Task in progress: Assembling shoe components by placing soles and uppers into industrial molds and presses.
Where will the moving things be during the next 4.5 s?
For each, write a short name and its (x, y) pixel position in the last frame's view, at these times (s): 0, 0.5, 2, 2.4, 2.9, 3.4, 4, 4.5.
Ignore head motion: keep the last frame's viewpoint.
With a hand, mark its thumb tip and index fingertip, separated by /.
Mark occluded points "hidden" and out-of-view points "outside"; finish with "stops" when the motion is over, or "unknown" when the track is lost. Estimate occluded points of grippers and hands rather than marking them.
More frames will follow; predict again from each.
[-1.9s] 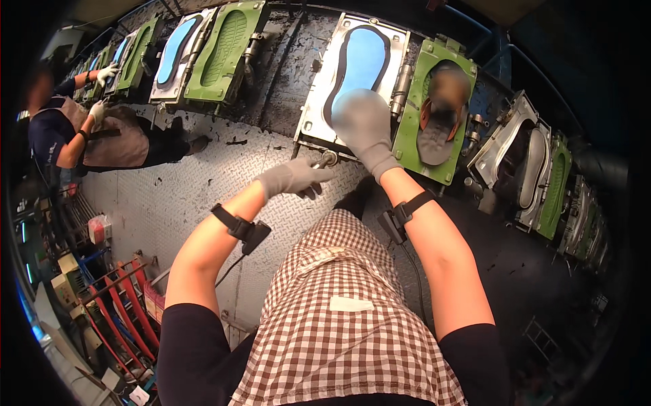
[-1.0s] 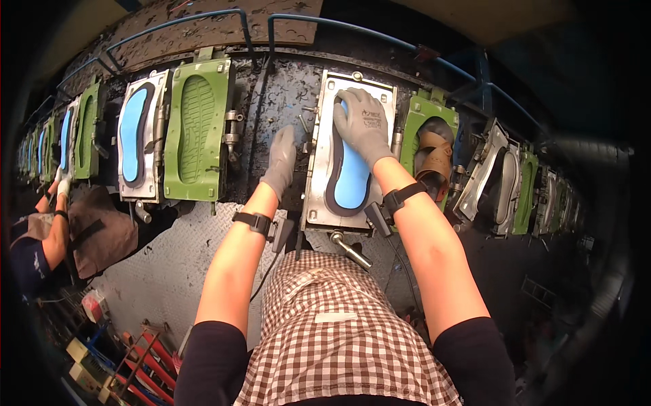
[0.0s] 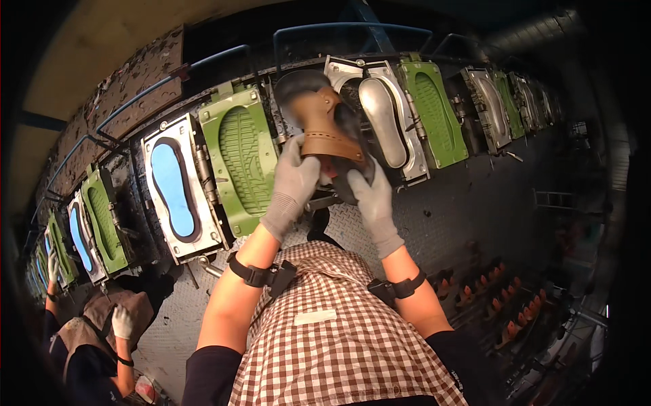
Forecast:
brown sandal upper with blue insole: (325, 130) (413, 98) (375, 123) (373, 112) (385, 126) stops
hinged silver mold frame half: (341, 76) (341, 76) (341, 76) (341, 76) (350, 132) (358, 133) stops
metal mold latch handle: (323, 203) (323, 203) (323, 203) (323, 203) (363, 202) (394, 209) (402, 200) (406, 187)
left hand: (314, 156)/(317, 139) (377, 121)/(369, 118) (379, 107)/(364, 105) (409, 155)/(391, 133) (352, 214)/(359, 202) (384, 175)/(390, 155) (396, 196)/(389, 191) (395, 177)/(398, 172)
right hand: (350, 171)/(359, 152) (436, 113)/(438, 96) (397, 120)/(391, 99) (356, 135)/(349, 131) (365, 114)/(356, 110) (410, 170)/(399, 154) (403, 168)/(398, 159) (399, 169)/(392, 161)

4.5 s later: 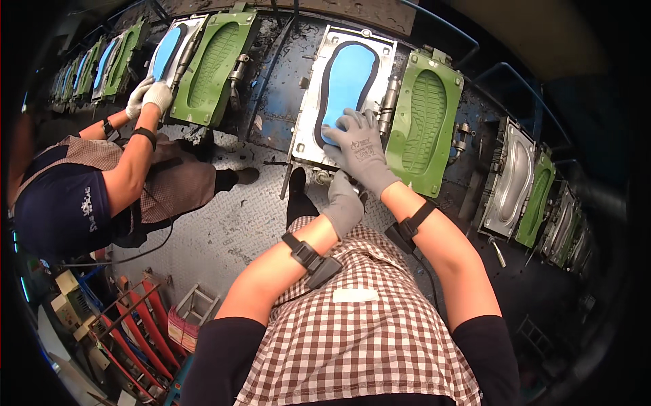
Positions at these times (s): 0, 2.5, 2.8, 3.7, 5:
metal rack loaded with sandals: (443, 386) (443, 386) (455, 385) (455, 388) (489, 389)
left hand: (346, 169)/(356, 168) (510, 324)/(508, 322) (524, 346)/(523, 345) outside/(509, 404) (545, 295)/(544, 293)
right hand: (329, 147)/(329, 135) outside outside unknown

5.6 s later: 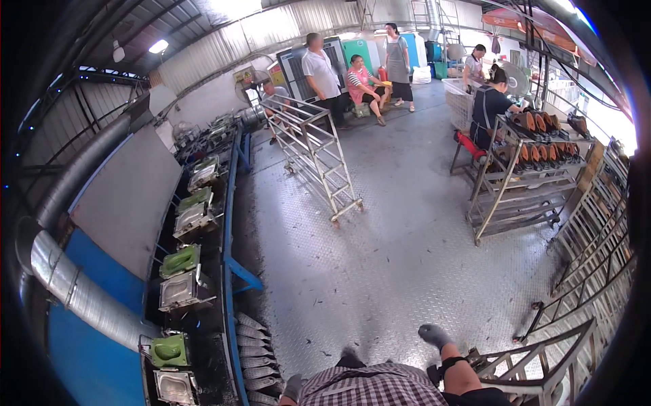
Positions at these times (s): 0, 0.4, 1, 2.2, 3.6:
empty wheeled metal rack: (311, 157) (311, 157) (311, 157) (313, 143) (298, 151)
left hand: (305, 377)/(304, 374) (312, 335)/(314, 335) (331, 277)/(339, 277) (321, 124)/(317, 121) (301, 114)/(296, 112)
right hand: (422, 331)/(421, 331) (446, 337)/(441, 340) (405, 286)/(404, 290) (422, 247)/(424, 252) (404, 180)/(401, 185)

